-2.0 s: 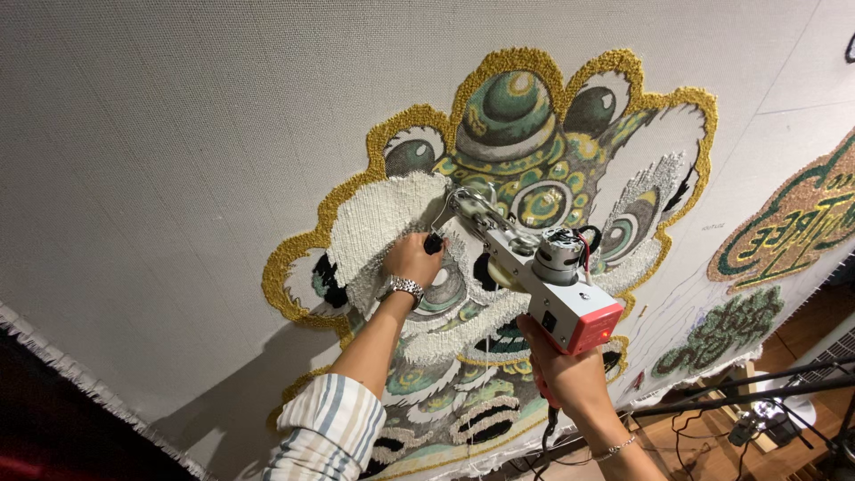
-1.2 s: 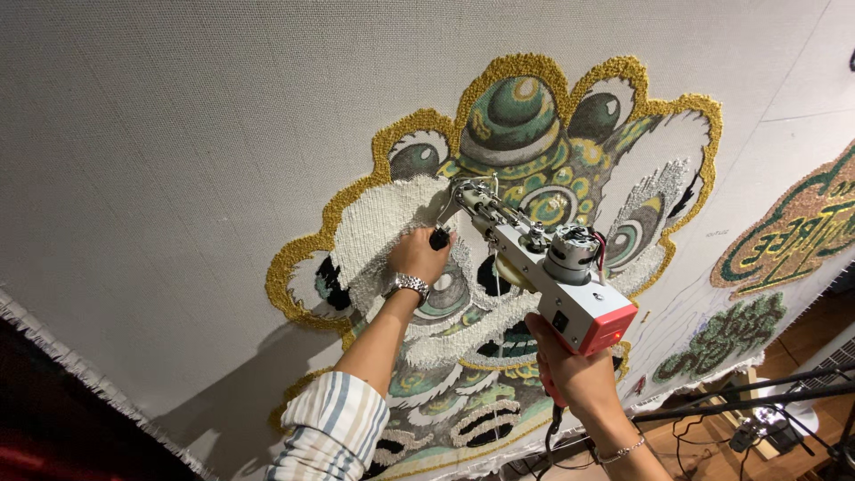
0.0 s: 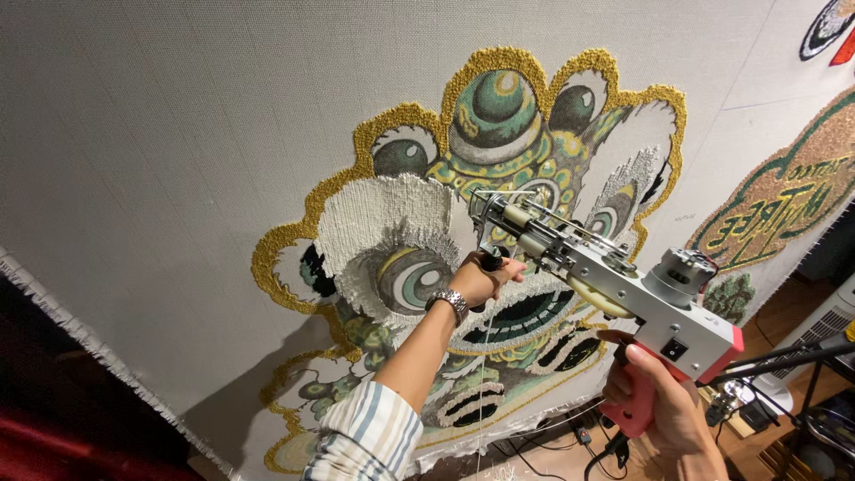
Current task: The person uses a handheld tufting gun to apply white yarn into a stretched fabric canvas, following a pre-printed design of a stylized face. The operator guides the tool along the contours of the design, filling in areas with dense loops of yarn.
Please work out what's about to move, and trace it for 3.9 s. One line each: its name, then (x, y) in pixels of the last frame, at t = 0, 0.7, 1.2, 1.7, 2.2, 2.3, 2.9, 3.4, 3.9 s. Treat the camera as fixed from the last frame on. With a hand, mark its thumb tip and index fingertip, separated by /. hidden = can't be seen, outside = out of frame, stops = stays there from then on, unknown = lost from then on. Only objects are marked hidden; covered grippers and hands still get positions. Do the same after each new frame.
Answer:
silver and red tufting gun: (628, 297) (594, 316) (583, 310) (572, 301) (539, 291) (539, 291) (533, 287) (534, 275) (524, 284)
left hand: (522, 262)/(524, 270) (497, 300)/(501, 310) (491, 308)/(490, 314) (487, 295)/(485, 300) (464, 286)/(463, 293) (463, 286)/(461, 295) (460, 271)/(447, 291) (459, 259)/(441, 272) (456, 254)/(449, 271)
right hand: (634, 350)/(605, 337) (598, 365)/(578, 359) (585, 357)/(567, 355) (571, 342)/(556, 342) (532, 330)/(524, 334) (532, 330)/(523, 334) (524, 325)/(518, 335) (523, 311)/(517, 321) (508, 316)/(513, 330)

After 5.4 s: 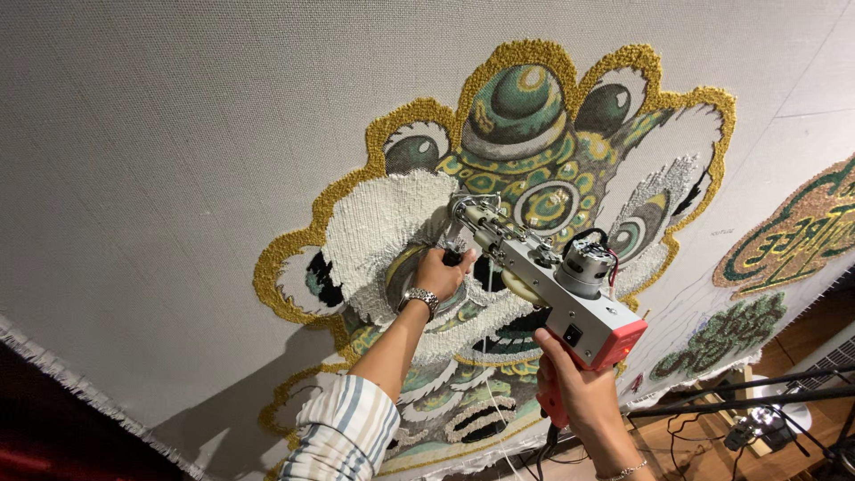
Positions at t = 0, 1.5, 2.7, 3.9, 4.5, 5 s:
silver and red tufting gun: (561, 294) (565, 279) (650, 329) (603, 346) (598, 342) (612, 346)
left hand: (475, 253)/(458, 278) (476, 235)/(465, 261) (538, 295)/(529, 301) (520, 324)/(513, 322) (511, 329)/(503, 331) (514, 339)/(506, 341)
right hand: (541, 335)/(545, 350) (544, 322)/(550, 334) (656, 390)/(624, 375) (605, 399)/(585, 390) (602, 394)/(580, 385) (619, 402)/(592, 394)

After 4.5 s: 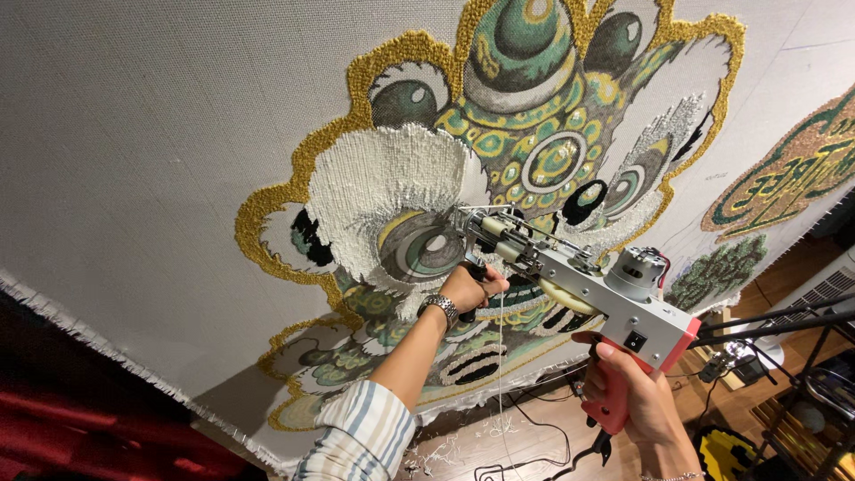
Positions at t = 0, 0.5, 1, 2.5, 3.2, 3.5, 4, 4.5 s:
silver and red tufting gun: (597, 295) (612, 298) (612, 290) (543, 271) (549, 268) stops
left hand: (508, 284)/(499, 286) (512, 294)/(504, 296) (502, 292)/(500, 296) (456, 245)/(434, 255) (458, 240)/(437, 246) (462, 237)/(444, 245) (467, 235)/(451, 254) (471, 229)/(457, 251)
right hand: (603, 346)/(579, 338) (619, 354)/(591, 346) (618, 341)/(589, 340) (534, 317)/(520, 324) (539, 312)/(528, 323) (541, 314)/(530, 324) (534, 319)/(534, 326) (534, 314)/(538, 321)

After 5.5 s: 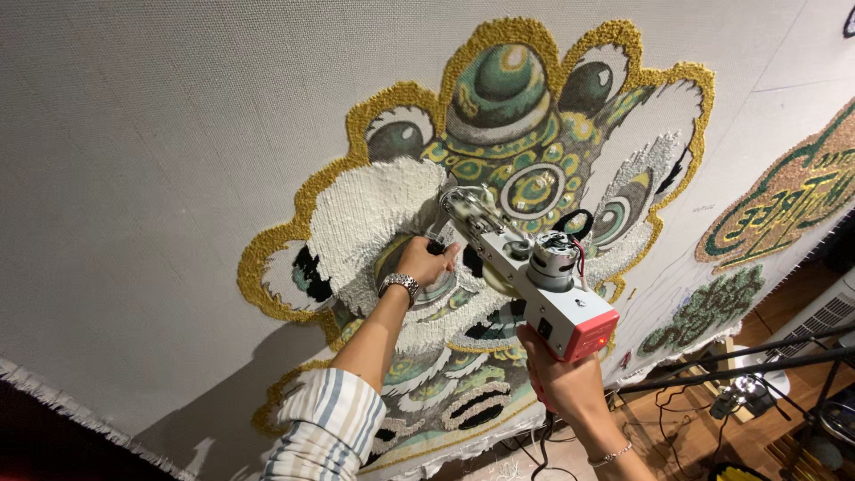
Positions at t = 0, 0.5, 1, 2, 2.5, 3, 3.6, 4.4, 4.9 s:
silver and red tufting gun: (540, 289) (539, 286) (540, 278) (558, 273) (642, 297) (614, 323) (595, 321) (547, 304) (529, 304)
left hand: (459, 244)/(437, 249) (462, 238)/(433, 241) (459, 235)/(433, 240) (482, 245)/(472, 228) (531, 271)/(524, 268) (519, 305)/(518, 311) (499, 319)/(488, 324) (481, 291)/(477, 299) (458, 273)/(455, 283)
right hand: (524, 332)/(528, 347) (521, 327)/(529, 351) (520, 322)/(518, 328) (541, 331)/(534, 318) (650, 363)/(641, 355) (628, 390)/(596, 373) (609, 379)/(580, 370) (545, 356)/(531, 349) (513, 345)/(512, 352)

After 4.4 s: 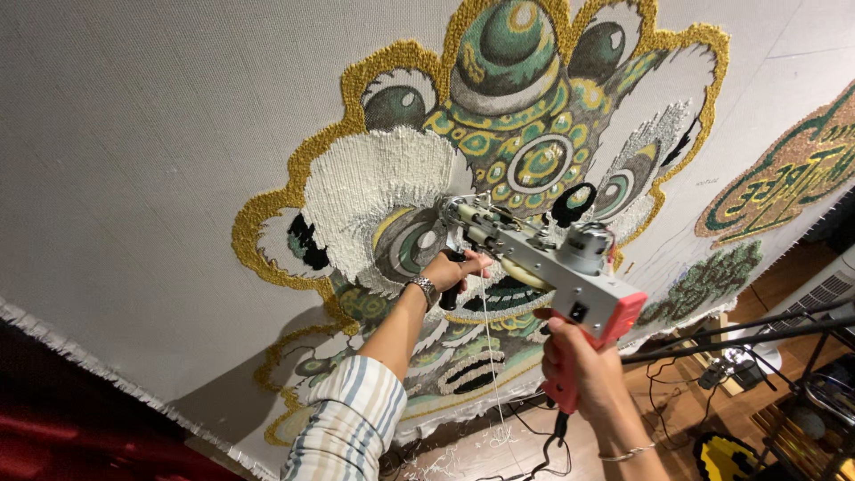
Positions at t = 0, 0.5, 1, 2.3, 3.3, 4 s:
silver and red tufting gun: (556, 274) (537, 273) (537, 270) (549, 273) (643, 298) (612, 299)
left hand: (488, 261)/(483, 269) (464, 243)/(461, 253) (462, 240)/(454, 252) (473, 232)/(463, 252) (534, 263)/(533, 272) (514, 281)/(517, 286)
right hand: (554, 324)/(539, 317) (521, 313)/(521, 320) (524, 313)/(516, 322) (532, 314)/(534, 326) (653, 357)/(646, 348) (621, 354)/(598, 347)

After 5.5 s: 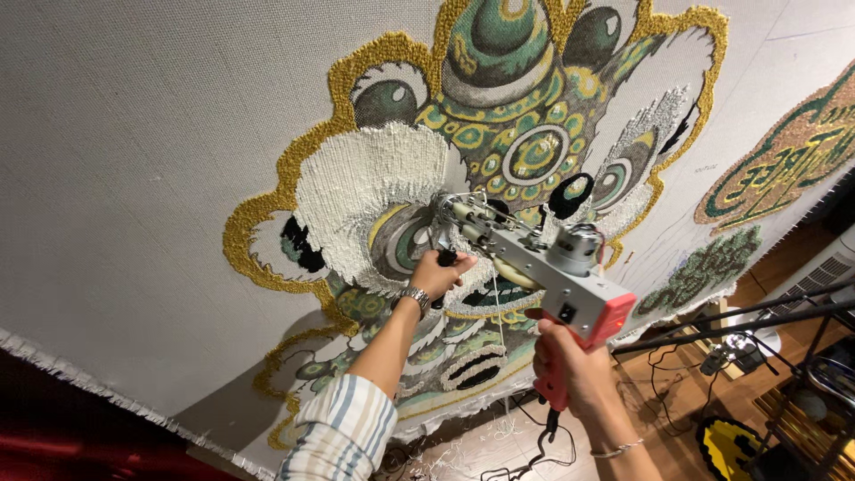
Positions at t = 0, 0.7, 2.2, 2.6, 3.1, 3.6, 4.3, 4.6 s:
silver and red tufting gun: (552, 274) (522, 273) (518, 272) (522, 266) (529, 254) (536, 248) (532, 237) (540, 237)
left hand: (475, 260)/(467, 264) (429, 240)/(420, 252) (427, 235)/(420, 240) (430, 228)/(422, 238) (433, 218)/(427, 229) (434, 210)/(428, 215) (429, 199)/(422, 215) (434, 199)/(429, 211)
right hand: (544, 324)/(531, 318) (505, 316)/(508, 328) (504, 315)/(504, 320) (507, 314)/(507, 317) (512, 303)/(512, 310) (516, 299)/(517, 299) (512, 288)/(516, 292) (517, 289)/(514, 285)

